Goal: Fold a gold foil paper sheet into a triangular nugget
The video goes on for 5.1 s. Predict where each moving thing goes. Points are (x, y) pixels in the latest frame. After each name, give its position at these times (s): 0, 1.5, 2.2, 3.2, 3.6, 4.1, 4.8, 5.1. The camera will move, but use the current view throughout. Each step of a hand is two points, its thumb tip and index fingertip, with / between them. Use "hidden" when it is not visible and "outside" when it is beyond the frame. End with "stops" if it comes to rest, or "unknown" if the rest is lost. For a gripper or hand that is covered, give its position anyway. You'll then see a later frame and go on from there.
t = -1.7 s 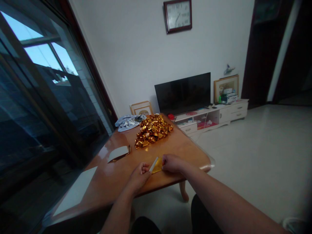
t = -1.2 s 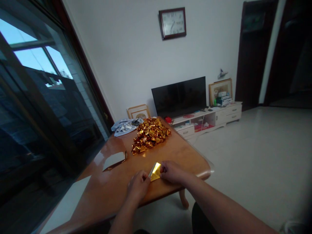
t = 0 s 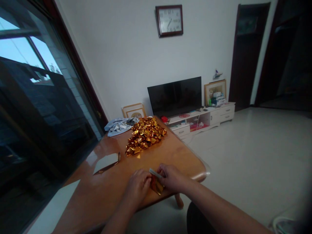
left hand: (150, 179)/(153, 179) (151, 188)/(155, 188) (155, 183)/(155, 188) (155, 182)/(155, 185) stops
right hand: (162, 181)/(158, 176) (161, 188)/(164, 189) (165, 181)/(167, 184) (166, 180)/(167, 182) (166, 181)/(167, 183) (167, 183)/(168, 184) (173, 184)/(167, 183) (173, 190)/(165, 187)

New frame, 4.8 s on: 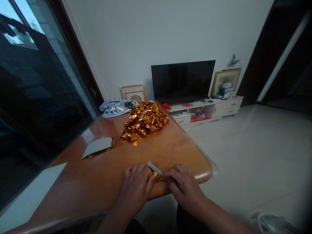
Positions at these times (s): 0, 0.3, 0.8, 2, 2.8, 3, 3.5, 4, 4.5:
right hand: (172, 182)/(166, 181) (172, 189)/(163, 184) (170, 188)/(164, 186) (161, 198)/(159, 184) (157, 199)/(155, 190) (155, 199)/(155, 191) (151, 201)/(150, 190) (146, 212)/(143, 191) (169, 177)/(168, 177)

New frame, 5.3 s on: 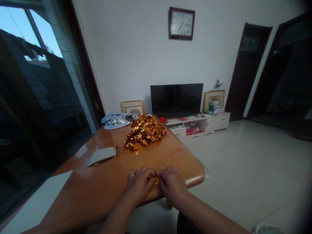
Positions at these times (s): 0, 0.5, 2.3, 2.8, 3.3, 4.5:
gold foil paper sheet: (156, 179) (156, 179) (153, 179) (154, 179) (153, 179) (154, 220)
left hand: (152, 180)/(155, 179) (153, 179)/(155, 177) (157, 176)/(157, 173) (158, 190)/(157, 176) (158, 166)/(155, 171) (151, 210)/(152, 217)
right hand: (163, 179)/(161, 180) (162, 184)/(161, 185) (159, 181)/(154, 178) (160, 180)/(155, 179) (161, 183)/(155, 180) (159, 213)/(161, 226)

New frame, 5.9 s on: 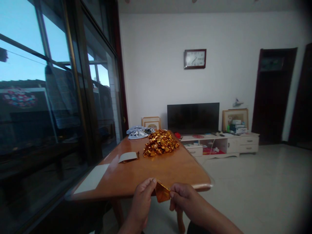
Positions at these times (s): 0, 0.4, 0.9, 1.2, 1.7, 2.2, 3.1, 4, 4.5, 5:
gold foil paper sheet: (162, 192) (158, 192) (159, 191) (160, 193) (164, 200) (167, 200) (165, 192) (164, 188) (164, 187) (163, 190)
left hand: (158, 180)/(160, 188) (154, 179)/(156, 187) (144, 175)/(151, 180) (151, 180)/(152, 187) (157, 185)/(158, 191) (157, 184)/(160, 187) (164, 189)/(164, 189) (163, 186)/(164, 188) (163, 186)/(163, 188) (163, 186)/(162, 191)
right hand: (169, 194)/(171, 202) (167, 193)/(170, 202) (169, 194)/(171, 202) (169, 193)/(171, 202) (168, 189)/(169, 195) (167, 188)/(171, 195) (167, 187)/(169, 194) (167, 187)/(168, 193) (167, 188)/(168, 194) (166, 190)/(167, 197)

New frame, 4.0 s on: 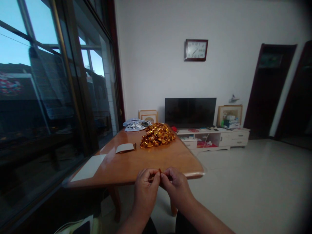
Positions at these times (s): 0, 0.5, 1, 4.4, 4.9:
gold foil paper sheet: (160, 175) (159, 174) (159, 177) (153, 177) (152, 175)
left hand: (159, 174)/(160, 176) (159, 173)/(159, 175) (159, 173)/(158, 178) (151, 173)/(151, 177) (150, 171)/(151, 176)
right hand: (163, 175)/(164, 180) (163, 175)/(164, 181) (162, 177)/(163, 183) (192, 147)/(184, 149) (189, 204)/(184, 202)

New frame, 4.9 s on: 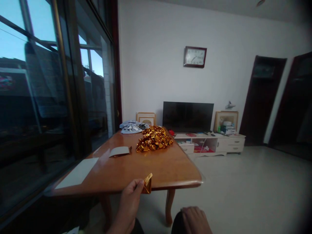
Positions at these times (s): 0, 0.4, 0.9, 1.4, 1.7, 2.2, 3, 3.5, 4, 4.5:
gold foil paper sheet: (147, 184) (148, 182) (153, 184) (153, 191) (153, 186) (154, 183) (154, 186) (155, 185) (155, 184) (157, 191)
left hand: (145, 180)/(146, 185) (145, 178)/(147, 182) (149, 180)/(152, 184) (153, 185)/(154, 188) (152, 183)/(152, 184) (152, 184)/(152, 185) (154, 186)/(153, 190) (154, 186)/(154, 190) stops

